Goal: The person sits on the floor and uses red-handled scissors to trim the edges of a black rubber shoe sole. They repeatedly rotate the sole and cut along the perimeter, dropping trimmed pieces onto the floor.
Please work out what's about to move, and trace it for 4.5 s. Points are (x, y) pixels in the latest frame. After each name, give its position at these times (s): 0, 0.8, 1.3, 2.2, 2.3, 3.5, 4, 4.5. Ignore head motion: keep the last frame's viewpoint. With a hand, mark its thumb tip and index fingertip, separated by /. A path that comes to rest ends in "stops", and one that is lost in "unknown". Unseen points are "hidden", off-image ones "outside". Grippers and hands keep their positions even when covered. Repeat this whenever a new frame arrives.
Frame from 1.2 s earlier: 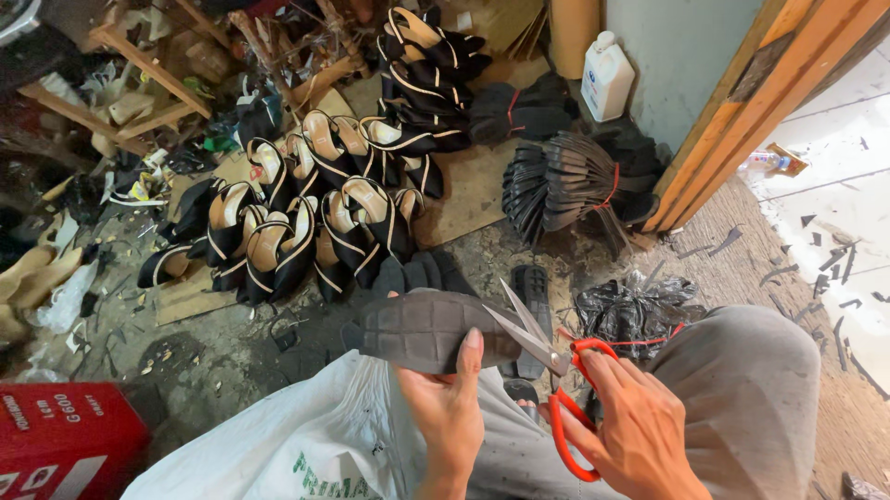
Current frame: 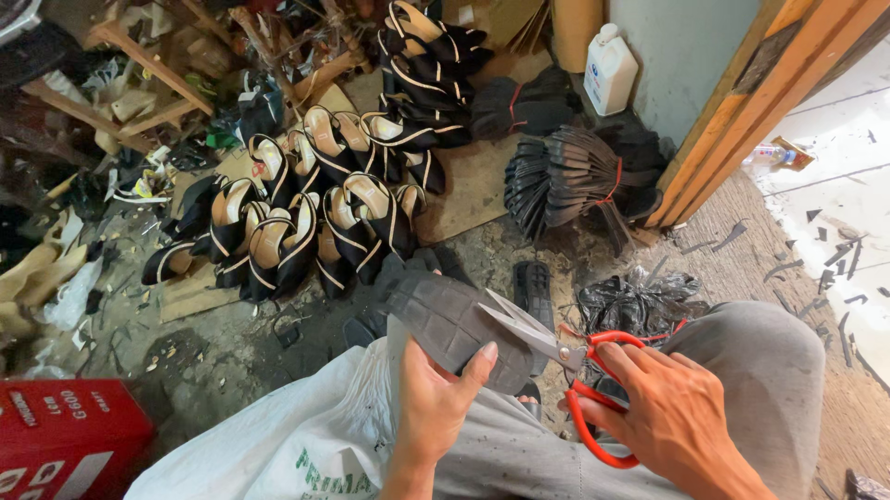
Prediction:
red-handled scissors: (570, 357) (562, 357) (559, 356) (588, 349) (593, 357) (601, 354) (572, 352) (588, 345)
black rubber shoe sole: (453, 325) (455, 331) (458, 333) (460, 318) (473, 332) (467, 306) (490, 325) (485, 322)
left hand: (492, 350)/(460, 301) (487, 337)/(461, 307) (489, 345)/(468, 309) (458, 323)/(452, 305) (472, 330)/(455, 300) (478, 328)/(480, 322) (503, 339)/(501, 328) (491, 333)/(490, 318)
right hand: (578, 403)/(601, 354) (563, 402)/(592, 354) (564, 403)/(587, 347) (579, 392)/(607, 356) (580, 397)/(611, 362) (587, 395)/(622, 361) (570, 391)/(602, 356) (585, 386)/(615, 354)

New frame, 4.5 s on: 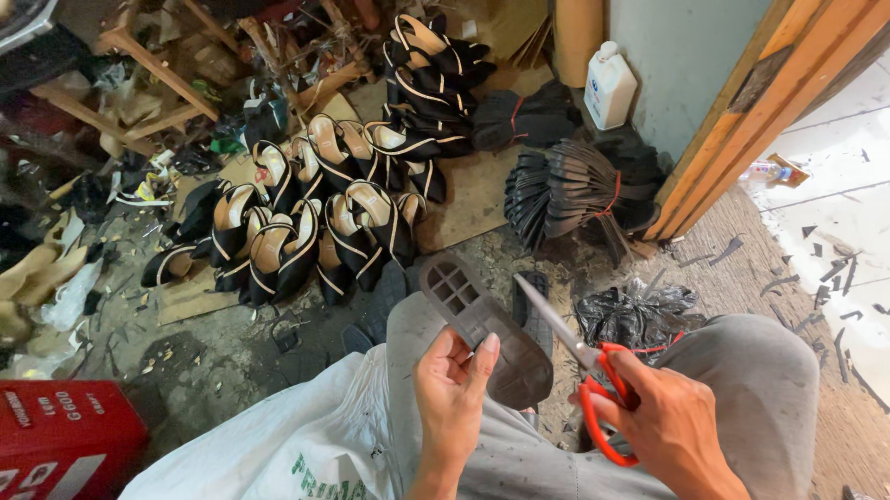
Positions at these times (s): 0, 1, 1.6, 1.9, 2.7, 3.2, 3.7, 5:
red-handled scissors: (587, 356) (565, 355) (567, 359) (568, 357) (598, 340) (744, 312) (741, 316) (694, 349)
black rubber shoe sole: (485, 331) (458, 322) (457, 328) (457, 329) (457, 320) (411, 303) (399, 285) (563, 327)
left hand: (490, 341)/(490, 326) (461, 323)/(454, 312) (461, 326)/(455, 316) (462, 326)/(455, 315) (447, 320)/(447, 306) (382, 272)/(423, 252) (363, 262)/(378, 250) (584, 287)/(565, 270)
right hand: (583, 396)/(613, 365) (572, 399)/(596, 350) (573, 400)/(594, 352) (573, 397)/(594, 355) (603, 376)/(628, 351) (727, 335)/(717, 326) (723, 326)/(710, 312) (674, 362)/(687, 335)

